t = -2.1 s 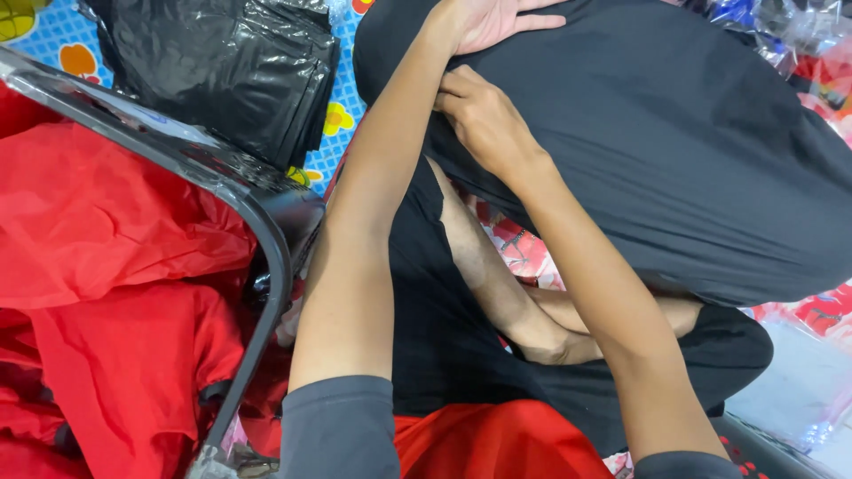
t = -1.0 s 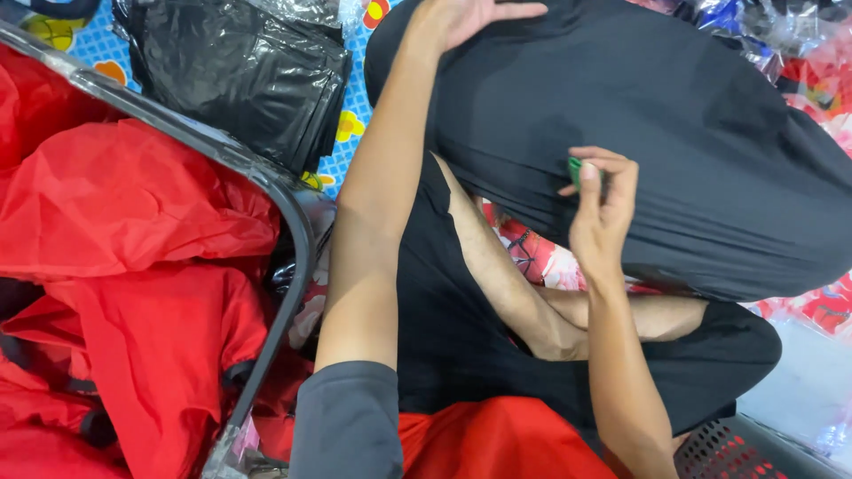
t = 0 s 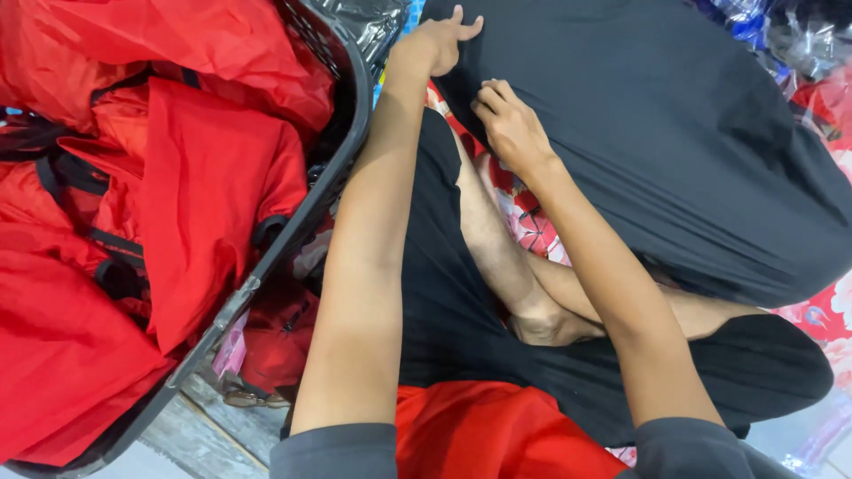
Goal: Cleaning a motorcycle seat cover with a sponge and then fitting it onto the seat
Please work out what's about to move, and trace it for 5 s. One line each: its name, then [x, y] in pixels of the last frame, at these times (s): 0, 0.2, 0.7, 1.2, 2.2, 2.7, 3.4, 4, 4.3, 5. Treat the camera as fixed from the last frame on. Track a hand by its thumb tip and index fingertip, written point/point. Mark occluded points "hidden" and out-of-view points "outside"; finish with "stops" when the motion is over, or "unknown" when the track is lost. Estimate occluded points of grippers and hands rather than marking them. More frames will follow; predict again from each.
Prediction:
small green sponge: [539, 135] [528, 135] [474, 92] [582, 137] [705, 130] [704, 160] [714, 147] [591, 106] [584, 91] [568, 47]
left hand: [427, 63]/[481, 27] [433, 64]/[485, 29] [452, 55]/[485, 35] [475, 41]/[493, 33] [620, 184]/[640, 138] [535, 29]/[508, 3] [466, 29]/[466, 21] [494, 77]/[501, 44] [499, 76]/[502, 44] [502, 73]/[503, 41]
right hand: [487, 120]/[476, 106] [533, 161]/[517, 139] [472, 117]/[465, 105] [574, 159]/[566, 141] [721, 129]/[719, 127] [726, 156]/[722, 155] [720, 149]/[726, 143] [593, 110]/[618, 83] [589, 87]/[608, 71] [578, 49]/[575, 33]

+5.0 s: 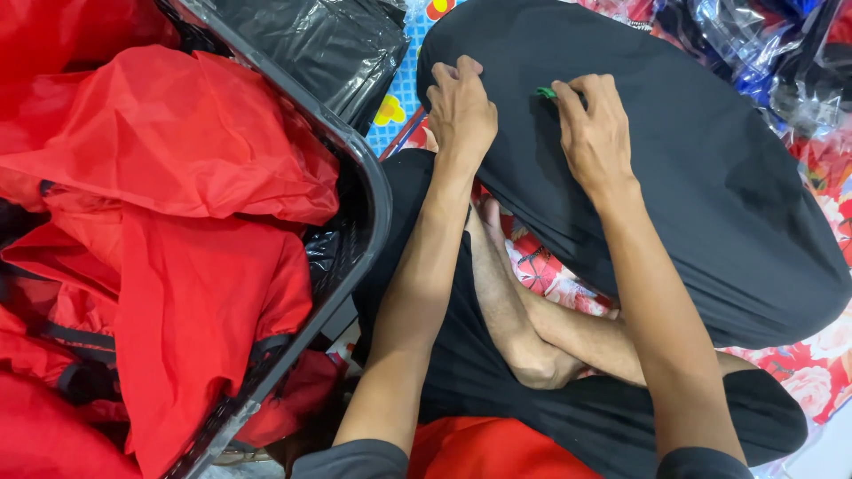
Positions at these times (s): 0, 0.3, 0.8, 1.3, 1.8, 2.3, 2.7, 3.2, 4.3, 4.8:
small green sponge: [547, 93] [522, 88] [520, 71] [523, 22] [516, 34] [594, 85] [659, 128] [698, 148] [578, 64] [600, 46]
left hand: [475, 104]/[475, 70] [470, 110]/[483, 69] [470, 119]/[482, 68] [491, 107]/[481, 67] [495, 113]/[485, 70] [497, 114]/[481, 73] [573, 116]/[582, 76] [517, 45]/[522, 33] [558, 109]/[553, 40] [564, 111]/[553, 42]
right hand: [559, 95]/[555, 80] [529, 98]/[523, 81] [533, 88]/[521, 72] [534, 33]/[523, 25] [526, 53]/[511, 42] [606, 8]/[606, 7] [672, 131]/[677, 121] [708, 150]/[711, 144] [587, 76]/[582, 60] [611, 55]/[604, 42]

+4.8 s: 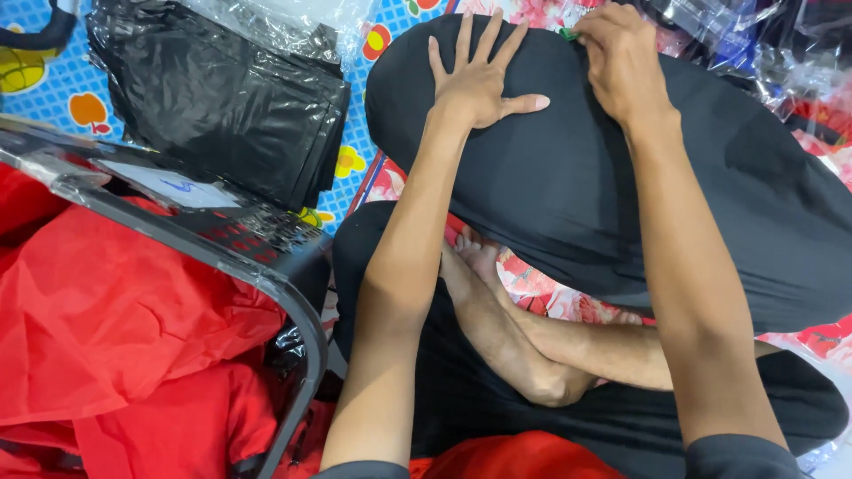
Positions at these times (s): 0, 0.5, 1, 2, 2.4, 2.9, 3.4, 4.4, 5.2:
small green sponge: [568, 33] [594, 18] [562, 46] [552, 50] [554, 46] [560, 52] [552, 57] [535, 67] [638, 44]
left hand: [544, 100]/[520, 23] [543, 103]/[518, 26] [541, 108]/[519, 30] [555, 107]/[538, 37] [554, 110]/[538, 41] [554, 113]/[536, 40] [555, 114]/[537, 41] [547, 129]/[539, 41] [559, 101]/[523, 20]
right hand: [583, 40]/[572, 29] [604, 29]/[602, 16] [572, 66]/[561, 56] [566, 67]/[551, 55] [564, 72]/[548, 62] [577, 68]/[557, 54] [560, 73]/[550, 57] [557, 93]/[535, 81] [657, 50]/[666, 32]

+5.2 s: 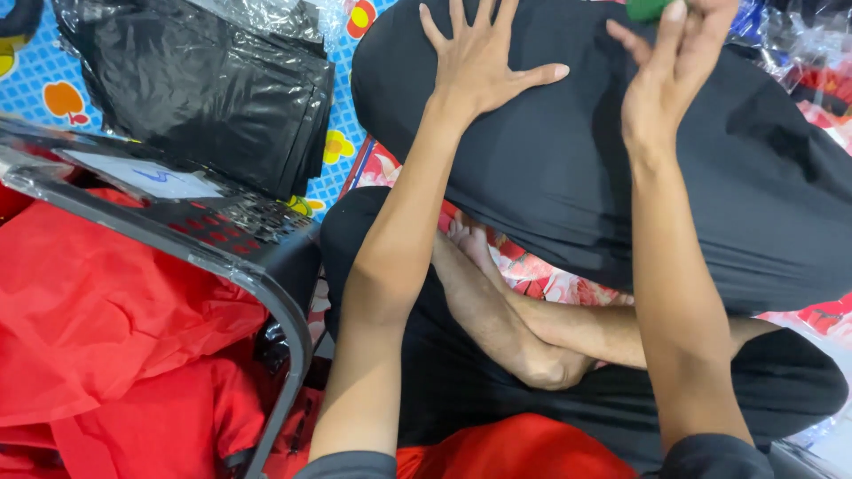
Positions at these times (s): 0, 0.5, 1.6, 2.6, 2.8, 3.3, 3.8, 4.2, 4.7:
small green sponge: [650, 8] [714, 49] [581, 176] [451, 50] [460, 33] [425, 62] [418, 119] [422, 199] [710, 241]
left hand: [564, 75]/outside outside [378, 44]/[380, 10] [398, 65]/[417, 31] [400, 61]/[416, 27] [399, 66]/[416, 28] [408, 54]/[422, 23] [410, 43]/[409, 16] [620, 180]/[643, 132]
right hand: [671, 14]/outside [733, 60]/[749, 41] [582, 188]/[590, 178] [478, 53]/[457, 44] [474, 48]/[457, 38] [446, 78]/[431, 67] [446, 132]/[425, 124] [452, 196]/[430, 187] [712, 248]/[718, 235]

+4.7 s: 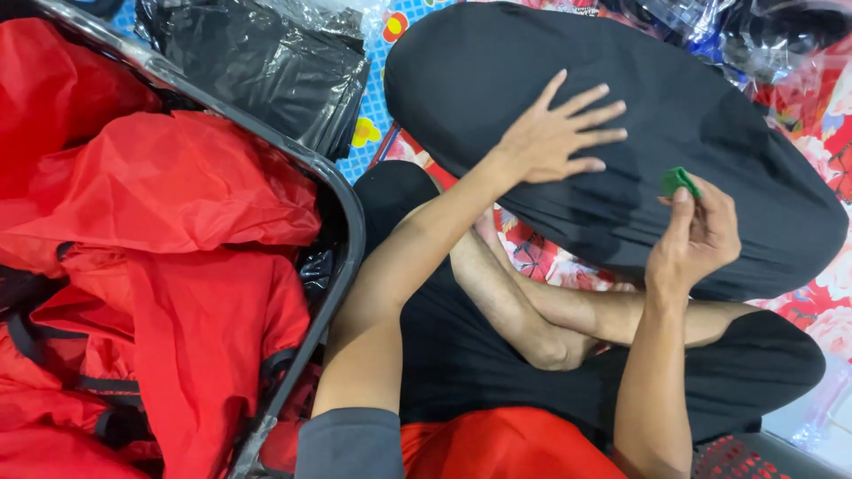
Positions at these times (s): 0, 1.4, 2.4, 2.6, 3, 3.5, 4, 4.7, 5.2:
small green sponge: [679, 184] [486, 124] [494, 104] [515, 96] [505, 103] [442, 115] [572, 163] [792, 244] [550, 150]
left hand: [601, 154]/[618, 114] [480, 33]/[490, 13] [482, 35]/[486, 20] [480, 35]/[475, 26] [474, 39]/[477, 25] [474, 38]/[463, 31] [476, 41]/[474, 36] [605, 274]/[612, 264] [483, 151]/[506, 118]
right hand: [681, 190]/[685, 177] [496, 146]/[487, 133] [489, 123]/[485, 110] [501, 122]/[497, 108] [492, 128]/[489, 112] [446, 137]/[442, 121] [447, 166]/[434, 152] [799, 254]/[808, 247] [556, 157]/[554, 149]

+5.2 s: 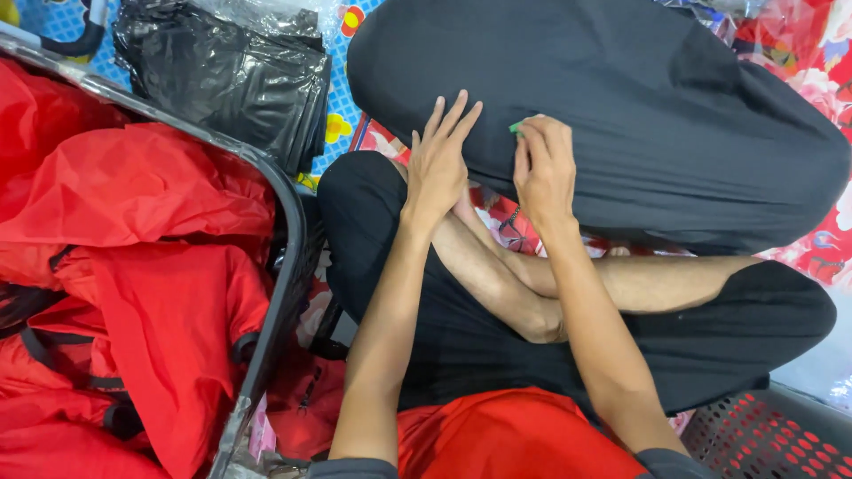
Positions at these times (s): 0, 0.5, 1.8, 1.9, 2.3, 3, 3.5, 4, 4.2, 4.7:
small green sponge: [516, 128] [519, 131] [534, 226] [570, 233] [824, 342] hidden hidden hidden hidden hidden
black fabric motorcycle seat cover: [596, 117] [596, 117] [596, 117] [596, 117] [596, 117] [596, 117] [596, 117] [602, 140] [600, 140] [626, 133]
left hand: [459, 142]/[475, 106] [450, 157]/[484, 105] [566, 167]/[574, 127] [581, 171]/[603, 136] [409, 119]/[408, 118] [379, 135]/[370, 130] [348, 140]/[326, 144] [341, 105]/[337, 96] [333, 77]/[319, 77] outside
right hand: [523, 133]/[520, 126] [521, 146]/[514, 134] [541, 235]/[537, 224] [578, 236]/[574, 228] [828, 358]/[811, 342] [779, 315]/[789, 313] [763, 253]/[812, 225] [635, 154]/[676, 116] [638, 163]/[683, 123] [632, 164]/[678, 123]

